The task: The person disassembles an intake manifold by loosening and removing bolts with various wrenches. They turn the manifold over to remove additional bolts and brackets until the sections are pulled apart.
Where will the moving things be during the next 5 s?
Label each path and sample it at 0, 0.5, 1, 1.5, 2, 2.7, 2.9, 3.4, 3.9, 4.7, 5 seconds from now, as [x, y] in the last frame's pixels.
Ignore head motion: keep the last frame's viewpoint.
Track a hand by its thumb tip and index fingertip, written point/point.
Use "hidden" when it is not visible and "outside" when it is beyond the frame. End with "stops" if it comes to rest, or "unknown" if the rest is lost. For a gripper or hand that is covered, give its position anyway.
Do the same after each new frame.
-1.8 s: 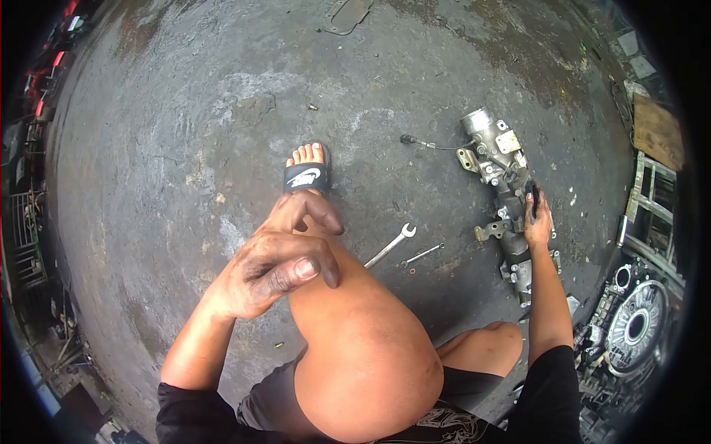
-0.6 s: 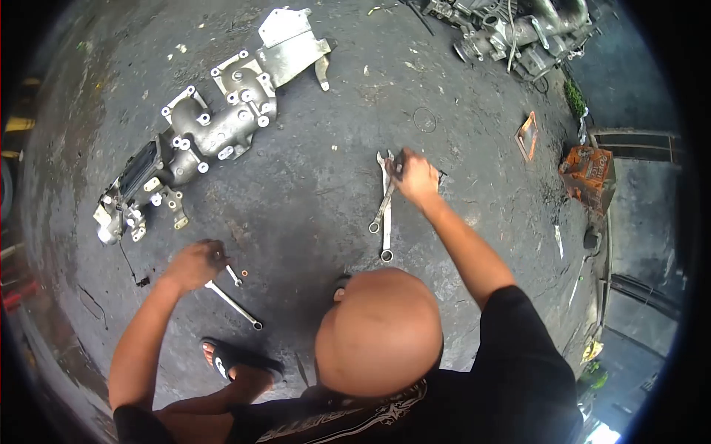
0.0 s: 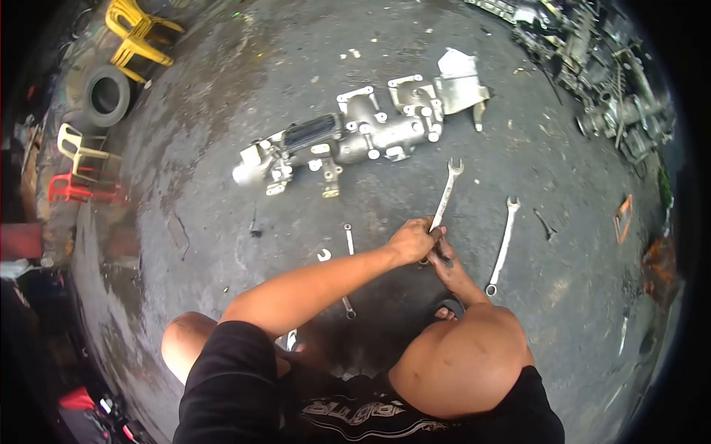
steel combination wrench: [441, 209] [246, 214] [243, 181] [241, 177] [235, 180] stops
large steel combination wrench: [503, 246] [509, 237] [473, 242] [282, 205] [306, 223] [317, 242] [258, 176] [270, 181] [271, 212] [284, 228] [264, 193]
left hand: [441, 229]/[430, 230] [241, 223]/[233, 223] [232, 196]/[233, 197] [230, 192]/[233, 193] [225, 196]/[227, 200] stops
right hand: [428, 250]/[427, 241] [495, 292]/[507, 291] [487, 275]/[495, 280] [306, 209]/[322, 205] [318, 221]/[332, 222] [320, 228]/[333, 226] [278, 181]/[291, 181] [278, 174]/[292, 176] [277, 200]/[292, 201] [284, 208]/[297, 208] [274, 184]/[291, 185]

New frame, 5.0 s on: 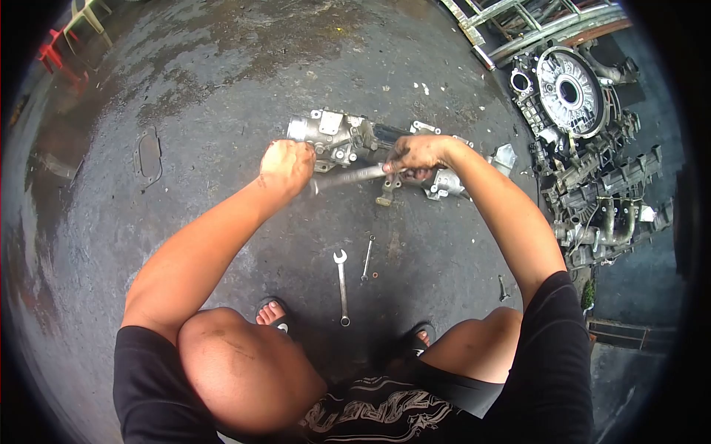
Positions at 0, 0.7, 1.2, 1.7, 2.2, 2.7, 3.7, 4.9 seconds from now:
large steel combination wrench: [355, 175] [379, 232] [353, 237] [397, 221] [397, 219] [378, 154] [392, 228] [388, 230]
left hand: [305, 158]/[300, 162] [293, 154]/[287, 158] [302, 166]/[297, 164] [299, 169]/[290, 174] [315, 161]/[306, 168] [306, 163]/[300, 168] stops
right hand: [386, 176]/[396, 186] [397, 214]/[406, 219] [363, 265]/[357, 263] [424, 231]/[427, 222] [421, 202]/[417, 198] [409, 164]/[412, 156] [415, 211]/[409, 210] [411, 204]/[406, 203]

